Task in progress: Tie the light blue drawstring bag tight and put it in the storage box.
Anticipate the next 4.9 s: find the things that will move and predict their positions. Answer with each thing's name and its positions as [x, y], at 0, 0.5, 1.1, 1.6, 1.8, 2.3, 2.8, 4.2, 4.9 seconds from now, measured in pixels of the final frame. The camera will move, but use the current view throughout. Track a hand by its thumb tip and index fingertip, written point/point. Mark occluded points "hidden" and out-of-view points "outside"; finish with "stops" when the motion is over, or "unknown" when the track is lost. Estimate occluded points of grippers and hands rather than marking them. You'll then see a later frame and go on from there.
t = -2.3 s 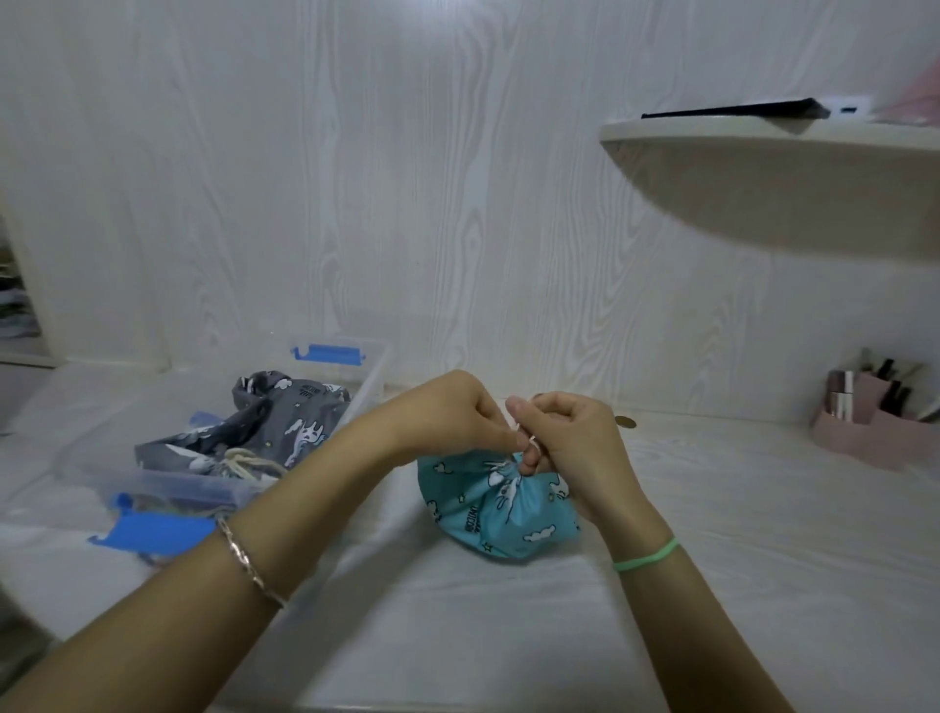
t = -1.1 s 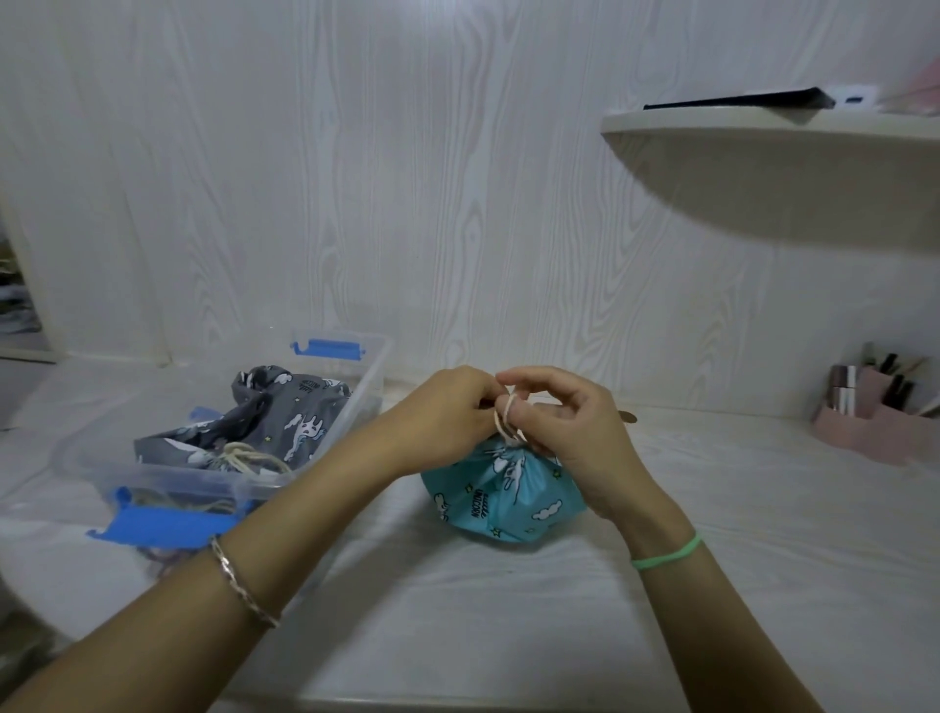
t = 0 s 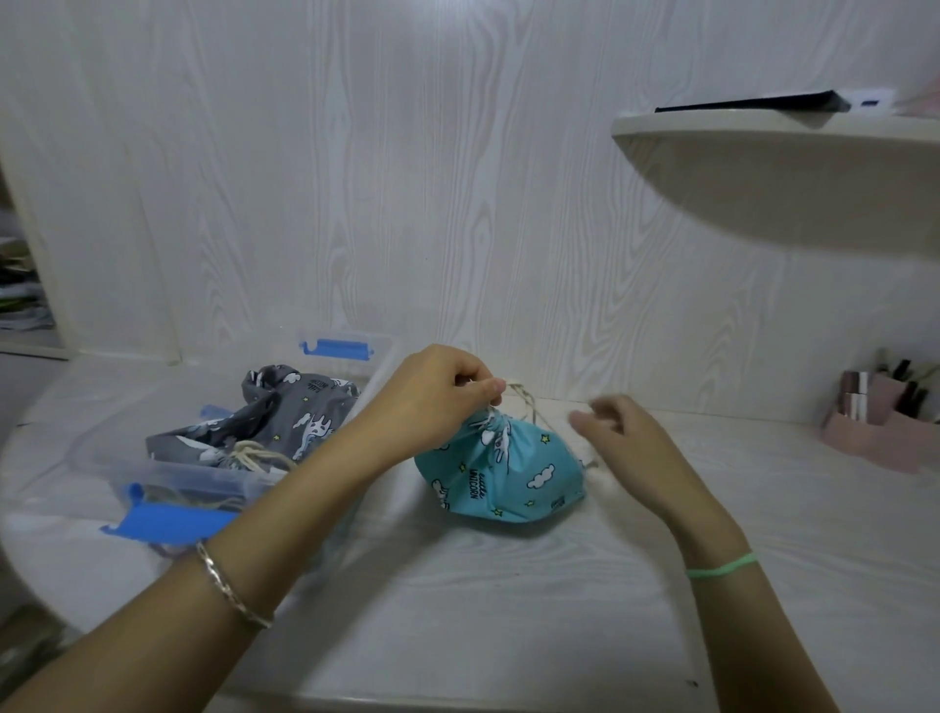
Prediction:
light blue drawstring bag: [501, 469] [515, 462] [510, 450] [503, 468] [508, 487] [507, 476] [509, 468] [517, 485] [519, 484]
left hand: [503, 376]/[499, 403] [499, 388]/[503, 405] [469, 360]/[469, 365] [473, 354]/[483, 370] [492, 377]/[501, 390] [514, 366]/[527, 361] [458, 378]/[470, 378] [533, 412]/[529, 427] [525, 417]/[526, 421]
right hand: [566, 417]/[573, 415] [552, 405]/[540, 409] [595, 365]/[566, 365] [569, 378]/[556, 369] [550, 366]/[531, 353] [504, 388]/[501, 417] [534, 393]/[527, 418] [523, 421]/[524, 422] [572, 404]/[568, 431]

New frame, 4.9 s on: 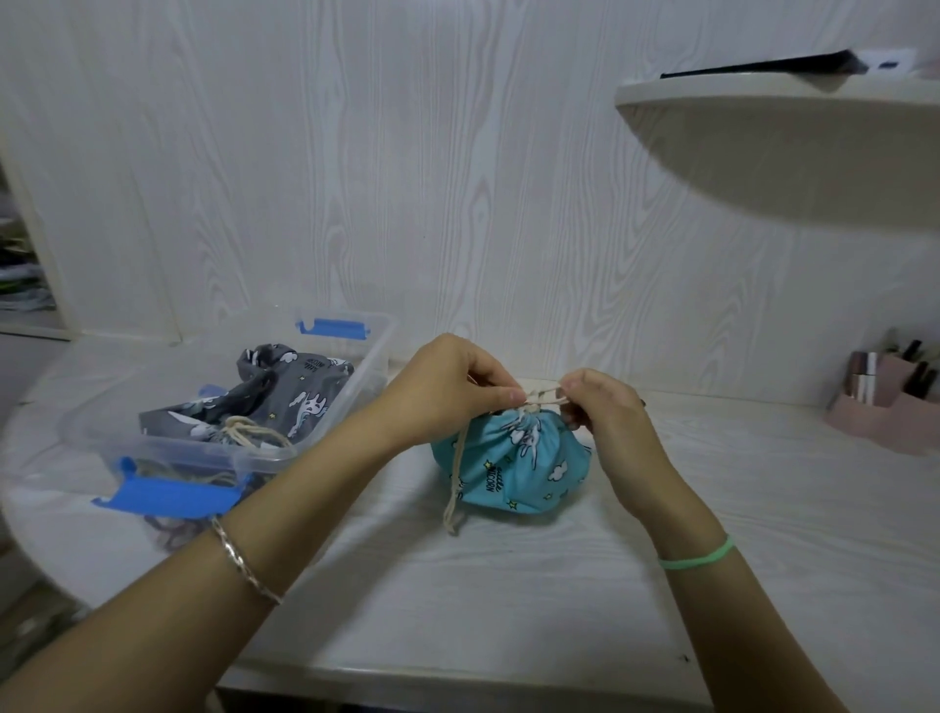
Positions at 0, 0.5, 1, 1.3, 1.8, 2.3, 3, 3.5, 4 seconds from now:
light blue drawstring bag: [513, 462] [520, 471] [513, 471] [513, 479] stops
left hand: [519, 394]/[519, 398] [512, 403]/[516, 410] [487, 383]/[486, 386] [499, 388]/[524, 366] [526, 404]/[534, 362] [524, 413]/[515, 398] [516, 409]/[508, 431] [521, 396]/[520, 407] [521, 399]/[495, 427]
right hand: [567, 382]/[563, 409] [521, 390]/[546, 450] [518, 401]/[517, 422] [512, 415]/[517, 433] [516, 424]/[505, 422] [518, 426]/[507, 422] [522, 410]/[510, 414] [523, 406]/[537, 424] [525, 401]/[537, 394]

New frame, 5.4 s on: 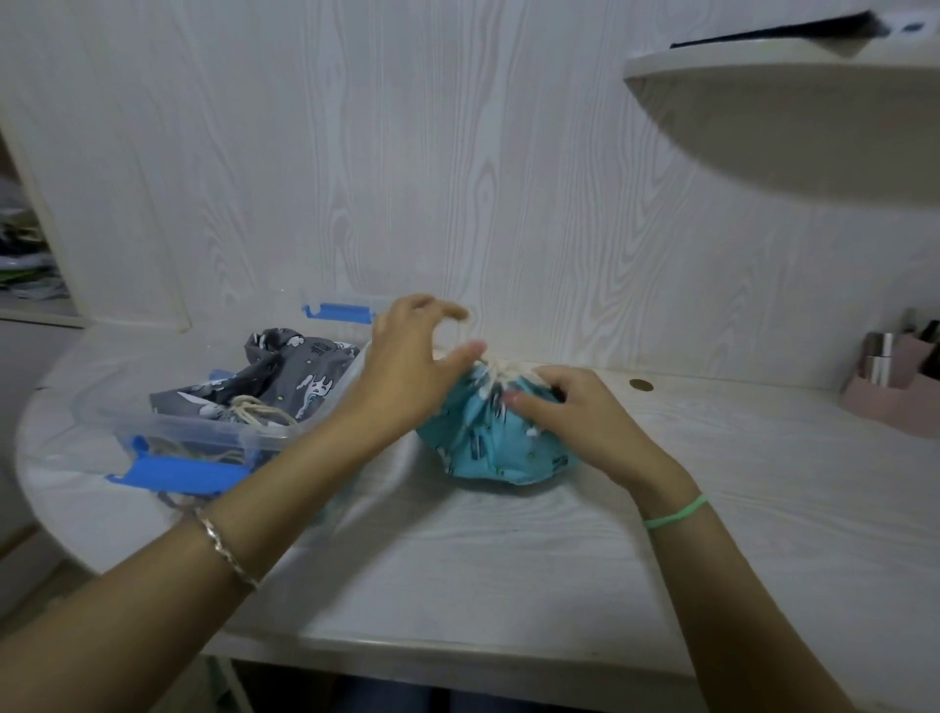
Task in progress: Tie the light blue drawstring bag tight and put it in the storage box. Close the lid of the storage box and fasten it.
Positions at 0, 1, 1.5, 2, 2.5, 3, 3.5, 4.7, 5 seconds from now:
light blue drawstring bag: [496, 428] [387, 236] [132, 255] [104, 292] [243, 355] [244, 359] [284, 381] [228, 370] [223, 372]
clear box lid with blue handle: [116, 425] [116, 425] [116, 425] [116, 425] [116, 425] [116, 425] [116, 425] [116, 425] [124, 397]
right hand: [502, 395]/[511, 405] [484, 280]/[445, 254] [256, 340]/[250, 337] [222, 325]/[247, 389] [280, 396]/[270, 313] [296, 360]/[296, 321] [307, 387]/[275, 341] [271, 348]/[265, 350] [266, 354]/[262, 358]

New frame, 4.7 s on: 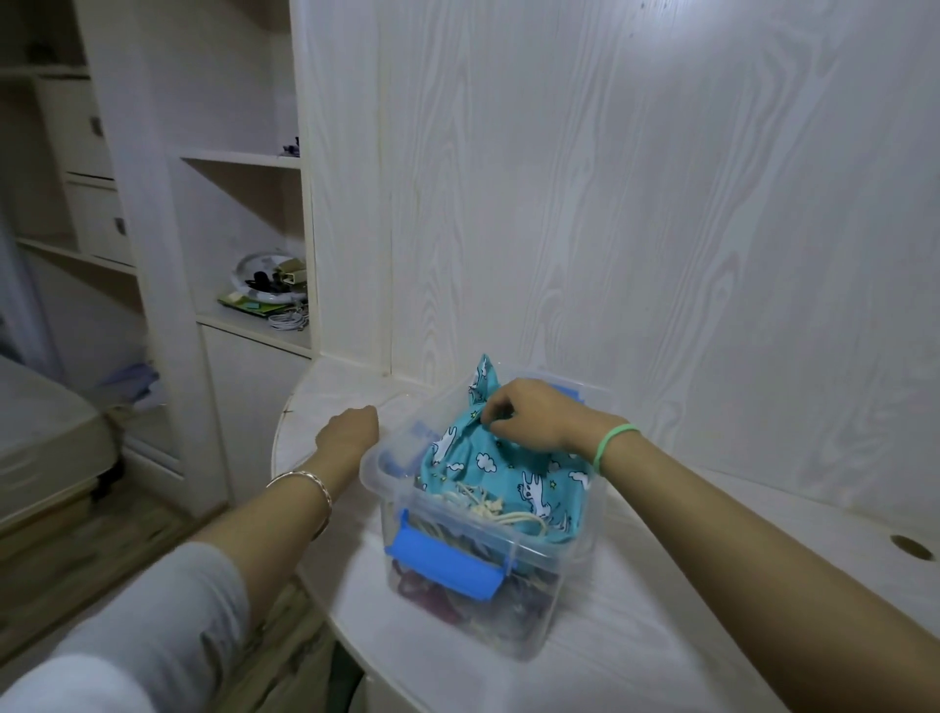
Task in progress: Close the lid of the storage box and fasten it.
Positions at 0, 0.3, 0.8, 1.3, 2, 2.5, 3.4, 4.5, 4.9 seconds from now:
light blue drawstring bag: [502, 468] [500, 470] [497, 474] [497, 471] [498, 462] [498, 462] [536, 438] [794, 523] [794, 523]
clear storage box with blue latches: [488, 532] [488, 532] [488, 532] [488, 532] [488, 532] [488, 532] [533, 494] [866, 626] [859, 619]
clear box lid with blue handle: [374, 448] [373, 450] [374, 450] [418, 354] [493, 424] [499, 443] [526, 431] [845, 512] [839, 510]
left hand: [369, 438]/[366, 433] [356, 437]/[344, 429] [314, 431]/[313, 425] [411, 291]/[434, 275] [579, 457]/[588, 436] [591, 488]/[601, 465] [575, 539]/[589, 458] [627, 467]/[601, 412] [618, 468]/[610, 411]
right hand: [493, 425]/[482, 423] [488, 431]/[479, 431] [484, 435]/[476, 439] [516, 415]/[496, 408] [602, 387]/[613, 372] [595, 389]/[594, 380] [642, 405]/[649, 415] outside outside

